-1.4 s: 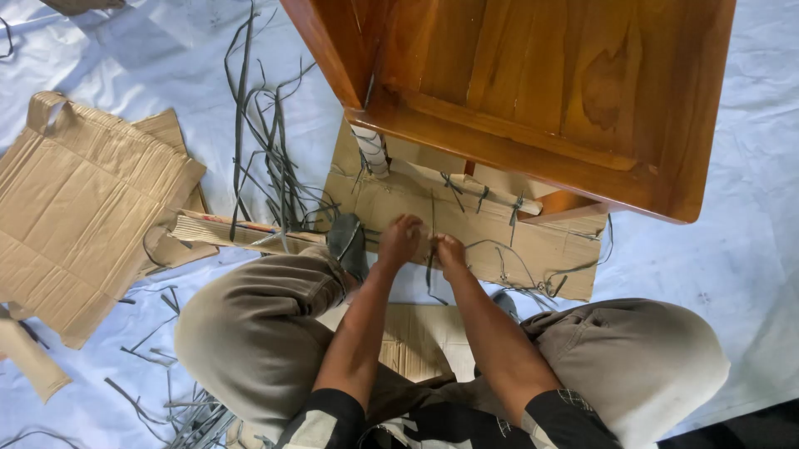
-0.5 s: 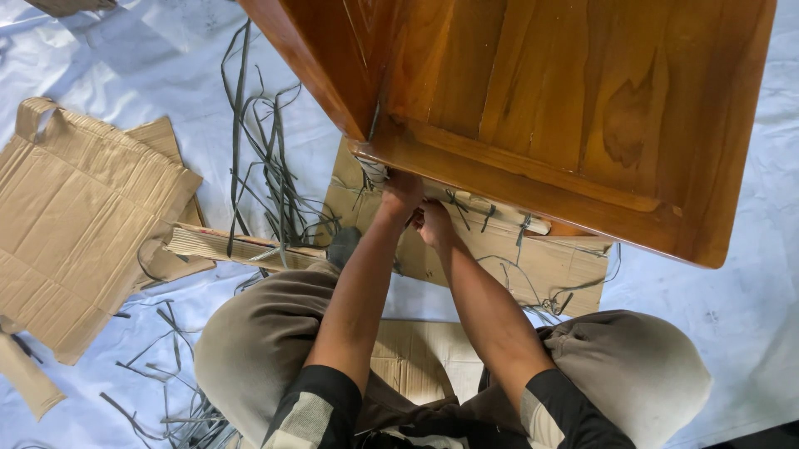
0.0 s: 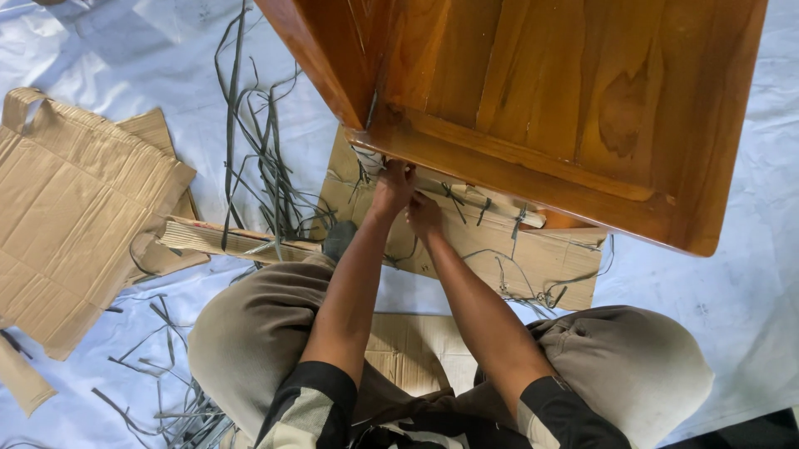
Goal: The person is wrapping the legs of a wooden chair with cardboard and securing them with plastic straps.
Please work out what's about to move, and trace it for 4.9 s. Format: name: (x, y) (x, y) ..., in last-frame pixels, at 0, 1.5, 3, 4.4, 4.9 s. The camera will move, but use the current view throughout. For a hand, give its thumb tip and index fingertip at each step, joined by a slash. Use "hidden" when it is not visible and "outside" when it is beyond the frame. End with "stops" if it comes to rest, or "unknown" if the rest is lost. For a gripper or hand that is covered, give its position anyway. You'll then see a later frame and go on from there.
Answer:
left hand: (414, 172)/(410, 167) (411, 188)/(412, 185) (420, 184)/(415, 179) (401, 198)/(401, 200) (403, 200)/(400, 205)
right hand: (410, 202)/(408, 196) (424, 161)/(418, 170) (421, 195)/(416, 196) (404, 215)/(401, 214) (415, 203)/(414, 200)

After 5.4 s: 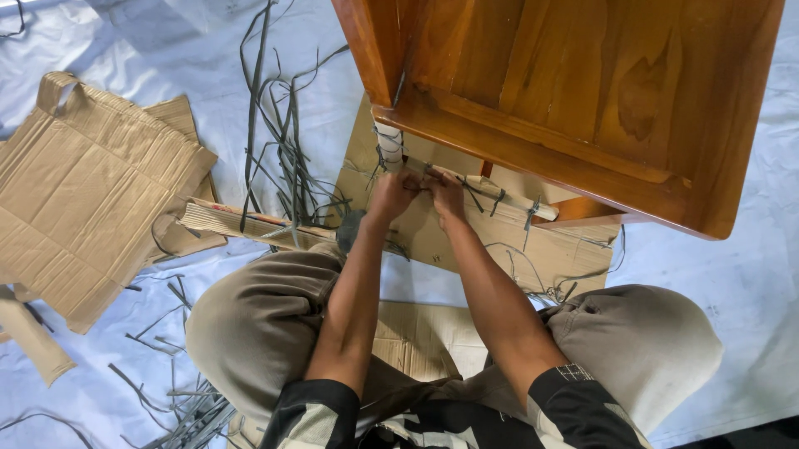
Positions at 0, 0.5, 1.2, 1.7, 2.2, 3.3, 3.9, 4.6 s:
left hand: (418, 189)/(415, 185) (423, 173)/(427, 167) (420, 171)/(423, 166) (419, 167)/(421, 165) (417, 179)/(419, 166) (427, 175)/(423, 169) (417, 164)/(412, 163) (421, 165)/(416, 159)
right hand: (426, 180)/(426, 169) (422, 181)/(420, 181) (431, 174)/(435, 173) (419, 182)/(420, 176) (425, 178)/(426, 182) (429, 182)/(430, 181) (427, 195)/(426, 193) (430, 202)/(427, 198)

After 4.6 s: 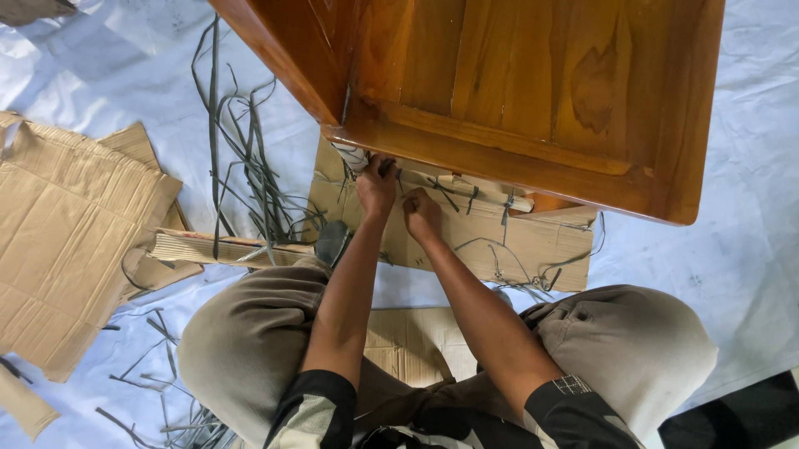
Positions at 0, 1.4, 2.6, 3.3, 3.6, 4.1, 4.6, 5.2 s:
left hand: (395, 164)/(389, 158) (405, 175)/(406, 172) (398, 176)/(397, 172) (396, 174)/(395, 173) (393, 169)/(393, 169) (392, 169)/(393, 167) (403, 177)/(388, 174) (409, 184)/(404, 183)
right hand: (407, 202)/(404, 198) (406, 178)/(403, 175) (402, 177)/(402, 175) (405, 180)/(411, 180) (409, 185)/(412, 185) (412, 194)/(411, 192) (413, 209)/(416, 210) (442, 219)/(441, 217)

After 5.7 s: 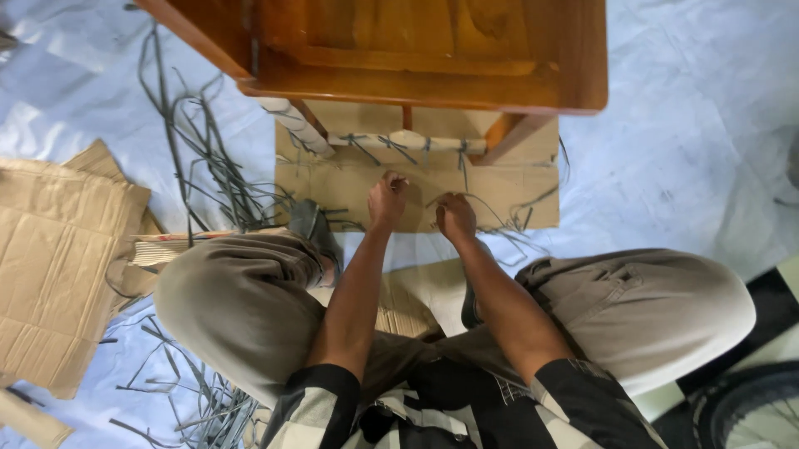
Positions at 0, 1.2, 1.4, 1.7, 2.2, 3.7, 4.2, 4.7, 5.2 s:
wooden chair: (418, 37) (418, 37) (418, 37) (418, 37) (418, 37) outside outside outside outside
flat cardboard sheet: (418, 168) (418, 168) (418, 168) (418, 168) (418, 168) (391, 163) (361, 120) (376, 117) (398, 165)
thin gray plastic strap: (506, 228) (506, 228) (515, 216) (511, 223) (499, 222) outside (472, 74) (462, 114) (443, 180)
left hand: (405, 184)/(402, 185) (445, 219)/(443, 216) (446, 219)/(444, 216) (442, 221)/(441, 219) (441, 206)/(444, 203) (353, 50)/(290, 55) outside outside outside
right hand: (438, 209)/(439, 204) (517, 220)/(518, 219) (512, 226)/(519, 222) (504, 232)/(507, 238) (485, 235)/(487, 239) outside outside/(458, 19) (474, 19)/(459, 50) (478, 107)/(479, 157)

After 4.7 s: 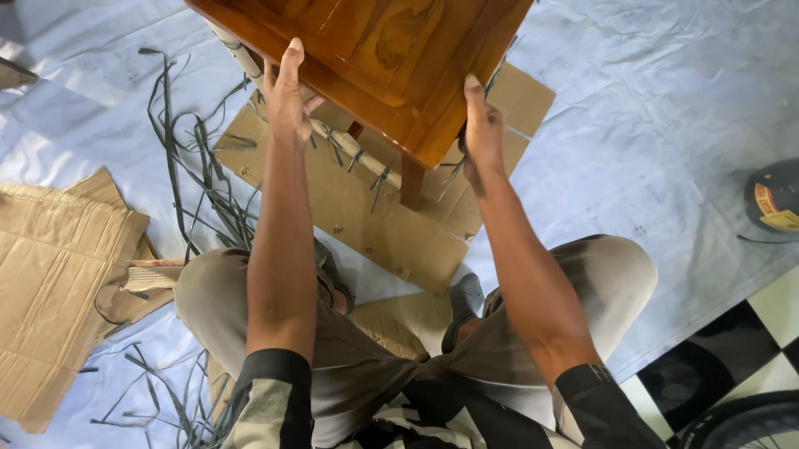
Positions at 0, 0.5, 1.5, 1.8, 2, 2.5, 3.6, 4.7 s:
wooden chair: (381, 44) (431, 77) (411, 108) stops
flat cardboard sheet: (387, 162) (406, 205) (402, 192) stops
thin gray plastic strap: (464, 152) (451, 202) (369, 240) (317, 225) (296, 220) (275, 227) (305, 240) hidden
folded cardboard strip: (155, 266) (155, 266) (155, 266) (155, 266) (155, 266) (155, 266) (174, 272) (299, 267)
ribbed cardboard strip: (151, 278) (151, 278) (151, 278) (151, 278) (151, 278) (151, 278) (124, 291) (144, 348)
left hand: (295, 50)/(266, 56) (305, 54)/(310, 54) (353, 232)/(354, 232) (312, 240)/(319, 240) (295, 239)/(305, 239) (275, 265)/(277, 264) (214, 264)/(216, 268) (272, 254)/(288, 256)
right hand: (473, 83)/(460, 107) (478, 145)/(480, 185) (364, 246)/(383, 266) (309, 236)/(326, 252) (288, 230)/(307, 241) (272, 253)/(283, 235) (302, 259)/(307, 249) (341, 269)/(326, 258)

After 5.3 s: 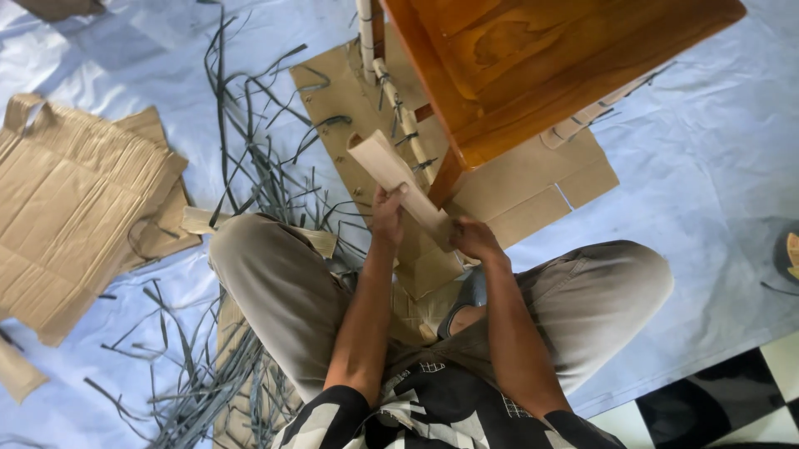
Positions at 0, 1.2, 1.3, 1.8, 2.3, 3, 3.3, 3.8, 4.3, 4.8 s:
folded cardboard strip: (402, 187) (444, 186) (445, 186) (439, 184) (437, 187) (450, 180) stops
gray plastic strap: hidden hidden hidden hidden hidden hidden (344, 240) (343, 250) (340, 244) (364, 212)
left hand: (407, 189)/(393, 171) (462, 200)/(428, 160) (461, 199)/(428, 158) (450, 198)/(426, 164) (440, 205)/(411, 167) (389, 240)/(382, 230) (376, 250)/(365, 243) (371, 260)/(366, 256) (363, 255)/(363, 252) (365, 204)/(368, 208)
right hand: (451, 239)/(455, 226) (450, 210)/(462, 193) (449, 210)/(462, 193) (449, 205)/(461, 186) (443, 215)/(454, 201) (396, 242)/(399, 239) (384, 252)/(388, 248) (389, 254)/(390, 249) (387, 259)/(378, 244) (384, 231)/(378, 225)

